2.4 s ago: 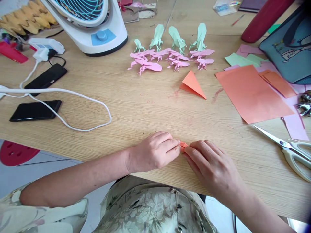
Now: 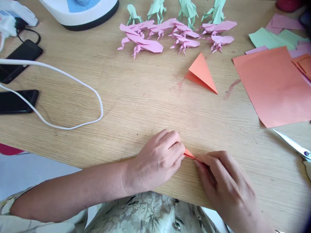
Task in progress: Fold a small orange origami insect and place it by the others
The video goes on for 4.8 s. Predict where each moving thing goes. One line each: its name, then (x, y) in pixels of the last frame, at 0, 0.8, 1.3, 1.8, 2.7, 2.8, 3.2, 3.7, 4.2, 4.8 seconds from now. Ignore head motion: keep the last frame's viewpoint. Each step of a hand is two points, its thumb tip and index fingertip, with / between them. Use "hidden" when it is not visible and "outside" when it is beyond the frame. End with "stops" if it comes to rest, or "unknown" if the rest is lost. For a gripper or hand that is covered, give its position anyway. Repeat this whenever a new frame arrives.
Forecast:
small orange origami insect: (188, 153) (188, 153) (188, 153) (188, 153) (186, 153) (186, 153) (186, 153) (186, 154) (185, 153) (178, 150)
left hand: (183, 152)/(180, 158) (183, 150)/(181, 159) (183, 150)/(179, 160) (183, 151)/(180, 158) (184, 152)/(180, 158) (184, 152)/(180, 157) (182, 152)/(179, 157) (182, 152)/(179, 158) (181, 153)/(179, 158) (169, 166)/(180, 163)
right hand: (200, 164)/(196, 163) (210, 181)/(192, 162) (210, 182)/(193, 165) (209, 179)/(193, 162) (192, 153)/(198, 151) (193, 153)/(198, 151) (192, 154)/(198, 149) (196, 152)/(199, 147) (193, 152)/(197, 143) (193, 151)/(198, 144)

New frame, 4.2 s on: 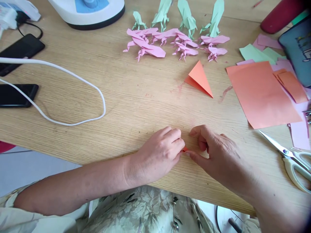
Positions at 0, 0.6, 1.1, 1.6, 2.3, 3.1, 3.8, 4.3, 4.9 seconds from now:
small orange origami insect: (184, 150) (178, 147) (178, 146) (177, 146) (175, 146) (178, 153) (182, 166) (182, 161) (181, 159)
left hand: (181, 150)/(178, 154) (170, 161)/(180, 158) (170, 160)/(176, 159) (170, 162)/(178, 157) (167, 161)/(174, 157) (163, 163)/(179, 163) (172, 173)/(178, 167) (175, 164)/(179, 160) (175, 161)/(176, 158)
right hand: (191, 150)/(194, 141) (191, 149)/(196, 142) (191, 149)/(196, 142) (188, 149)/(194, 141) (193, 150)/(194, 142) (202, 156)/(189, 148) (192, 173)/(185, 167) (190, 168)/(184, 159) (189, 168)/(180, 160)

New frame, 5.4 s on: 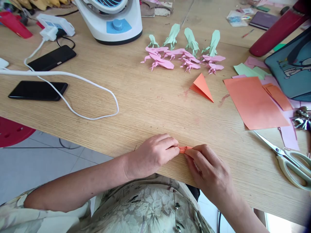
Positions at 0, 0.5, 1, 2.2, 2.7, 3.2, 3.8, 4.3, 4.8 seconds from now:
left hand: (177, 152)/(178, 153) (178, 150)/(177, 153) (171, 149)/(172, 153) (174, 145)/(172, 151) (174, 145)/(172, 151) (172, 147)/(176, 148) (174, 160)/(181, 152) (170, 160)/(181, 150) (172, 160)/(181, 150)
right hand: (191, 157)/(184, 157) (189, 155)/(185, 157) (188, 153)/(184, 156) (186, 152)/(185, 155) (186, 152)/(185, 149) (186, 152)/(184, 149) (186, 150)/(184, 150) (204, 167)/(190, 157) (206, 168)/(189, 153)

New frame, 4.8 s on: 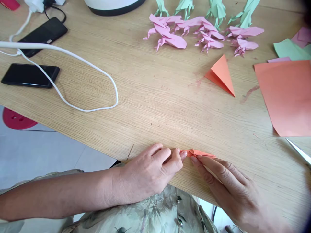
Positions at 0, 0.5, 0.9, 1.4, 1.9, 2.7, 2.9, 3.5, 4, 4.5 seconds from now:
left hand: (173, 166)/(185, 154) (172, 164)/(181, 155) (173, 163)/(181, 158) (176, 167)/(178, 159) (181, 161)/(189, 155) (190, 154)/(187, 154) (191, 153)/(189, 153) (189, 152)/(186, 152) (190, 153)/(188, 150) (174, 168)/(186, 157)
right hand: (213, 179)/(195, 161) (212, 167)/(197, 154) (210, 167)/(193, 154) (213, 171)/(195, 152) (205, 159)/(198, 155) (202, 154)/(197, 150) (201, 153)/(198, 149) (202, 152)/(201, 151) (203, 152)/(202, 151) (205, 154)/(203, 151)

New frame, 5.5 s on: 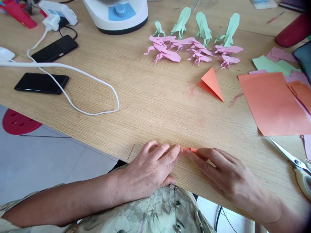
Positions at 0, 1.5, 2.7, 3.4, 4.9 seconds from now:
small orange origami insect: (190, 151) (190, 150) (194, 152) (197, 137) (199, 120)
left hand: (176, 181)/(182, 152) (168, 173)/(181, 150) (183, 152)/(185, 150) (200, 150)/(190, 150) (200, 125)/(190, 131)
right hand: (205, 167)/(189, 156) (204, 168)/(186, 152) (198, 155)/(196, 154) (205, 134)/(201, 132) (202, 123)/(199, 124)

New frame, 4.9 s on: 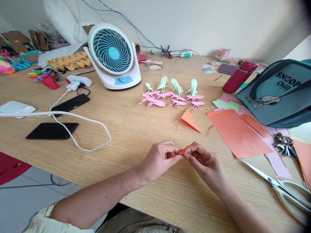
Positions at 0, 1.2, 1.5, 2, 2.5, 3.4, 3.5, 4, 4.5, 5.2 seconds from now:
small orange origami insect: (183, 152) (181, 162) (179, 164) (186, 157) (186, 157) (194, 145) (193, 144) (192, 142) (197, 141) (181, 147)
left hand: (185, 156)/(179, 162) (185, 168)/(170, 166) (182, 168)/(170, 167) (187, 164)/(178, 164) (187, 162)/(179, 164) (123, 86)/(118, 81) (124, 83)/(119, 79) (130, 81)/(125, 81) (194, 144)/(189, 143) (179, 150)/(178, 149)
right hand: (185, 155)/(183, 155) (181, 161)/(183, 167) (180, 161)/(182, 168) (186, 157)/(187, 162) (187, 157)/(188, 161) (199, 142)/(196, 147) (198, 140)/(196, 146) (195, 139)/(195, 146) (196, 142)/(195, 147) (219, 135)/(215, 124)

